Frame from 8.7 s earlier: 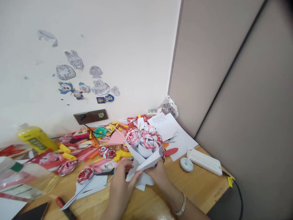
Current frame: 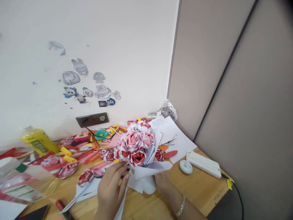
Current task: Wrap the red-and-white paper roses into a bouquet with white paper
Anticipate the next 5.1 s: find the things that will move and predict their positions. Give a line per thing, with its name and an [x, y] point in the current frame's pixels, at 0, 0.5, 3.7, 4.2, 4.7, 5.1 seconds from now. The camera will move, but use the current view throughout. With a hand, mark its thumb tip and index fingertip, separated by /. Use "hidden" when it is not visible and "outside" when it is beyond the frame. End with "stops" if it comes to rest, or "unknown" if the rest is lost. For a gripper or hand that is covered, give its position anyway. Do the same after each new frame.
red-and-white paper rose bouquet: [136, 145] [132, 147] [114, 160] [117, 159] [120, 159] [122, 158]
white wrapping paper sheet: [147, 171] [146, 171] [130, 192] [148, 156] [160, 135] [161, 140]
left hand: [127, 172]/[129, 169] [130, 171]/[132, 172] [97, 162]/[95, 160] unknown
right hand: [149, 165]/[146, 162] [147, 166]/[147, 165] [144, 179]/[145, 177] unknown

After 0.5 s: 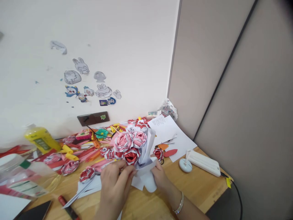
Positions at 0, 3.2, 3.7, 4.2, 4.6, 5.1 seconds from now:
red-and-white paper rose bouquet: [132, 145] [115, 158] [118, 157] [120, 157] [123, 156] [134, 144]
white wrapping paper sheet: [146, 168] [130, 189] [148, 155] [160, 134] [161, 140] [161, 140]
left hand: [130, 169]/[132, 169] [98, 160]/[96, 158] unknown
right hand: [147, 164]/[146, 163] [144, 176]/[145, 175] unknown

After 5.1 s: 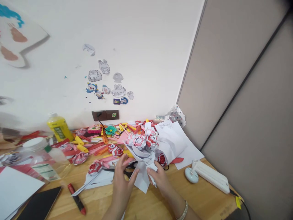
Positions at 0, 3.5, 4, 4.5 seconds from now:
red-and-white paper rose bouquet: [143, 145] [134, 170] [126, 173] [131, 158]
right hand: [147, 168]/[146, 163] [140, 185]/[137, 171] [136, 189]/[134, 176] [140, 179]/[137, 179]

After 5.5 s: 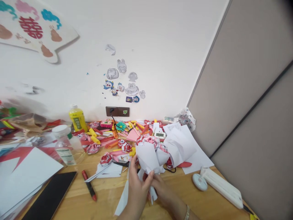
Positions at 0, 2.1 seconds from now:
red-and-white paper rose bouquet: [149, 153] [138, 167]
left hand: [149, 169]/[136, 156] [134, 183]/[138, 184]
right hand: [146, 175]/[142, 184] [155, 188]/[156, 196]

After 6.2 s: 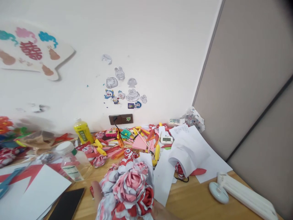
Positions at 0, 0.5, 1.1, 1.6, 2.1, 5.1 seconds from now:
red-and-white paper rose bouquet: [127, 188] [142, 166] [145, 166] [145, 166] [144, 163] [151, 131]
green crumpled ribbon bundle: [125, 134] [125, 134] [125, 134] [126, 140] [128, 149] [149, 194]
right hand: [154, 207]/[140, 219] [160, 178]/[156, 197] [163, 177]/[165, 186] unknown

